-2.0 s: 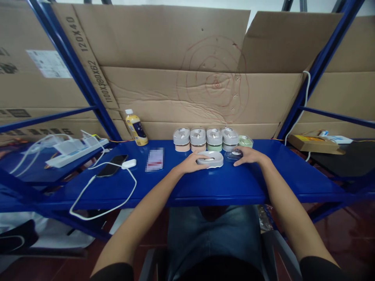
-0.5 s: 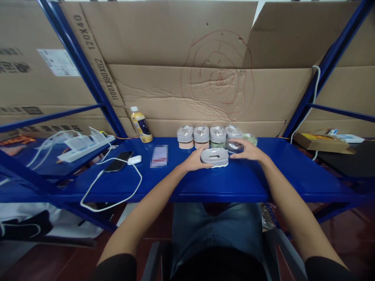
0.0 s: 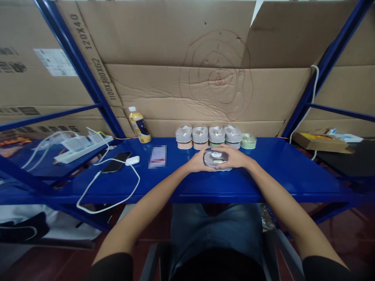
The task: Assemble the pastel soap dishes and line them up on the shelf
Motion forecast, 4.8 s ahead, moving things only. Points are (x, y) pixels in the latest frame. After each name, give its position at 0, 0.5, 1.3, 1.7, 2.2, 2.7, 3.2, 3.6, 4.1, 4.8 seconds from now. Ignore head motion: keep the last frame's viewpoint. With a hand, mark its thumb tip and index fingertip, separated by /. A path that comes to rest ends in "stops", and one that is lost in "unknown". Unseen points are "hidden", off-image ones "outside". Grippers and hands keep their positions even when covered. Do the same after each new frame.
grey soap dish: (216, 161) (216, 161) (249, 144) (259, 140) (263, 140) stops
green soap dish: (248, 141) (248, 141) (248, 141) (248, 141) (252, 150) (224, 162) (217, 160) (208, 143) (216, 158) (227, 160)
clear soap dish lid: (216, 157) (216, 158) (248, 142) (259, 137) (262, 137) stops
clear soap dish lid: (248, 138) (248, 138) (248, 138) (248, 138) (252, 147) (224, 159) (233, 141) (233, 137) (216, 154) (227, 158)
left hand: (215, 171)/(212, 147) (215, 172)/(212, 148) (214, 165)/(211, 150) (213, 165)/(211, 151) (213, 165)/(211, 152) (216, 175)/(213, 149) (215, 166)/(217, 160) (205, 151)/(205, 147) (218, 169)/(212, 144) (214, 169)/(210, 148)

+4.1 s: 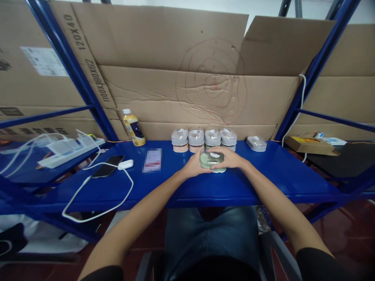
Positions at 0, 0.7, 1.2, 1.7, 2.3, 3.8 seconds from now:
green soap dish: (212, 162) (223, 163) (248, 157) (242, 144) hidden (243, 144)
grey soap dish: (229, 137) (229, 137) (229, 137) (229, 137) (232, 133) (211, 159)
clear soap dish lid: (213, 158) (223, 161) (248, 155) (242, 141) hidden hidden
left hand: (214, 173)/(208, 147) (211, 172)/(206, 152) (209, 167)/(206, 153) (209, 167)/(206, 154) (209, 168)/(206, 154) (207, 160)/(208, 159)
right hand: (212, 170)/(206, 153) (223, 171)/(221, 154) (250, 166)/(253, 152) (239, 141)/(244, 139) (230, 137)/(240, 131) (229, 142)/(229, 140)

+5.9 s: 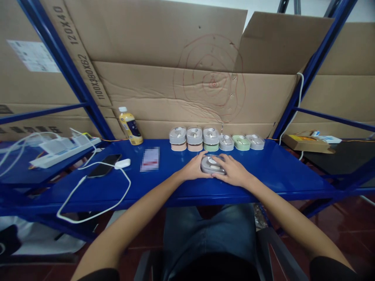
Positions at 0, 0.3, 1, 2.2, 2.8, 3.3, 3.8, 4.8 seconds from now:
grey soap dish: (213, 165) (221, 167) (280, 145) (257, 136) stops
grey soap dish: (226, 143) (226, 143) (226, 143) (225, 145) (212, 163) (212, 158) (213, 163) (211, 161)
clear soap dish lid: (213, 163) (221, 164) (280, 142) (257, 133) hidden hidden hidden hidden
clear soap dish lid: (226, 140) (226, 140) (226, 140) (225, 142) (213, 156) (227, 146) (226, 154) (211, 159)
left hand: (213, 178)/(209, 152) (212, 176)/(209, 152) (210, 168)/(208, 156) (209, 168)/(208, 157) (212, 177)/(207, 148) (208, 162)/(209, 159) (213, 174)/(210, 151) (212, 173)/(207, 147)
right hand: (214, 176)/(211, 157) (224, 180)/(219, 158) (276, 150)/(287, 142) (220, 155)/(223, 143) (213, 166)/(213, 149) (223, 152)/(226, 142) (221, 164)/(218, 146) (213, 171)/(205, 153)

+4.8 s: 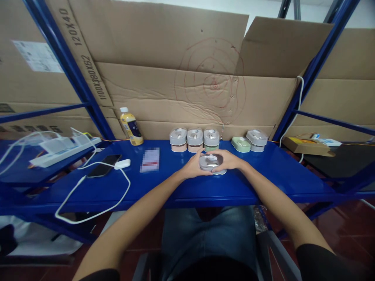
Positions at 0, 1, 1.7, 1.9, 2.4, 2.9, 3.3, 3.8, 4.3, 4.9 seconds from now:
grey soap dish: (211, 162) (226, 145) stops
grey soap dish: (211, 137) (211, 137) (211, 137) (218, 133) (209, 163) (209, 163) (206, 147) (211, 161) (208, 161) (208, 161)
clear soap dish lid: (211, 160) (226, 143) hidden hidden hidden hidden hidden hidden hidden hidden
clear soap dish lid: hidden (211, 135) (211, 135) (218, 130) (210, 160) (223, 146) (226, 142) (218, 152) (208, 158) (207, 158)
left hand: (212, 175)/(207, 148) (208, 166)/(207, 157) (208, 166)/(207, 159) (208, 163)/(205, 154) (207, 172)/(204, 151) (209, 172)/(207, 153) (201, 154)/(203, 151) (210, 168)/(208, 153) (210, 169)/(204, 147) (208, 169)/(204, 151)
right hand: (212, 173)/(205, 154) (226, 153)/(229, 143) (207, 139)/(217, 133) (217, 137)/(224, 131) (218, 172)/(208, 153) (216, 154)/(215, 143) (223, 143)/(224, 138) (217, 163)/(212, 146) (209, 170)/(203, 151) (208, 171)/(203, 151)

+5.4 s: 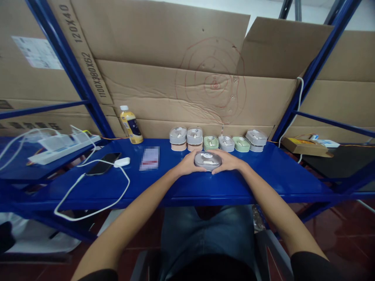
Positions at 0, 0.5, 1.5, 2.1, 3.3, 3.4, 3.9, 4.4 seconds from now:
grey soap dish: (207, 161) (207, 160) (240, 136) stops
green soap dish: (211, 143) (211, 143) (211, 143) (209, 144) (213, 163) (213, 163) (206, 148) (212, 162)
clear soap dish lid: (207, 158) (207, 158) (240, 134) (242, 135) hidden hidden hidden hidden
clear soap dish lid: hidden hidden (211, 140) (209, 141) (223, 141) (223, 141) (225, 140) (217, 151)
left hand: (207, 171)/(204, 151) (204, 169)/(202, 151) (203, 159)/(199, 152) (202, 160)/(199, 153) (209, 170)/(211, 163) (210, 170)/(212, 163) (202, 156)/(203, 153) (210, 170)/(207, 150)
right hand: (213, 174)/(206, 152) (212, 173)/(205, 151) (236, 139)/(245, 133) (208, 152)/(211, 140) (220, 148)/(223, 138) (219, 148)/(222, 138) (220, 146)/(223, 137) (219, 163)/(212, 146)

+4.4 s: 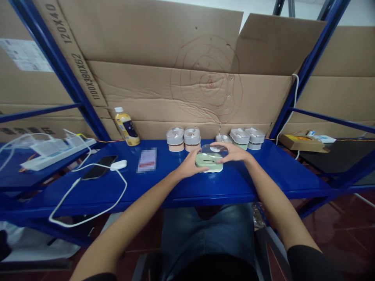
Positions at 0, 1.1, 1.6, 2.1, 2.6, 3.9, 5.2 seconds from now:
green soap dish: (209, 162) (210, 159) (210, 146) (210, 143) stops
grey soap dish: (192, 137) (192, 137) (192, 137) (190, 136) (194, 133) (209, 161) (208, 162)
clear soap dish lid: (215, 151) (210, 156) (210, 144) hidden hidden (209, 140) (209, 140)
clear soap dish lid: hidden hidden (192, 133) (191, 134) (195, 131) (225, 140) (209, 158)
left hand: (209, 169)/(205, 149) (200, 163)/(198, 149) (198, 159)/(196, 154) (196, 158)/(194, 153) (194, 155)/(192, 150) (205, 166)/(208, 161) (207, 173)/(202, 148)
right hand: (218, 163)/(209, 146) (216, 171)/(208, 150) (208, 153)/(215, 144) (188, 140)/(198, 130) (193, 138)/(201, 129) (220, 144)/(221, 136) (209, 169)/(203, 153)

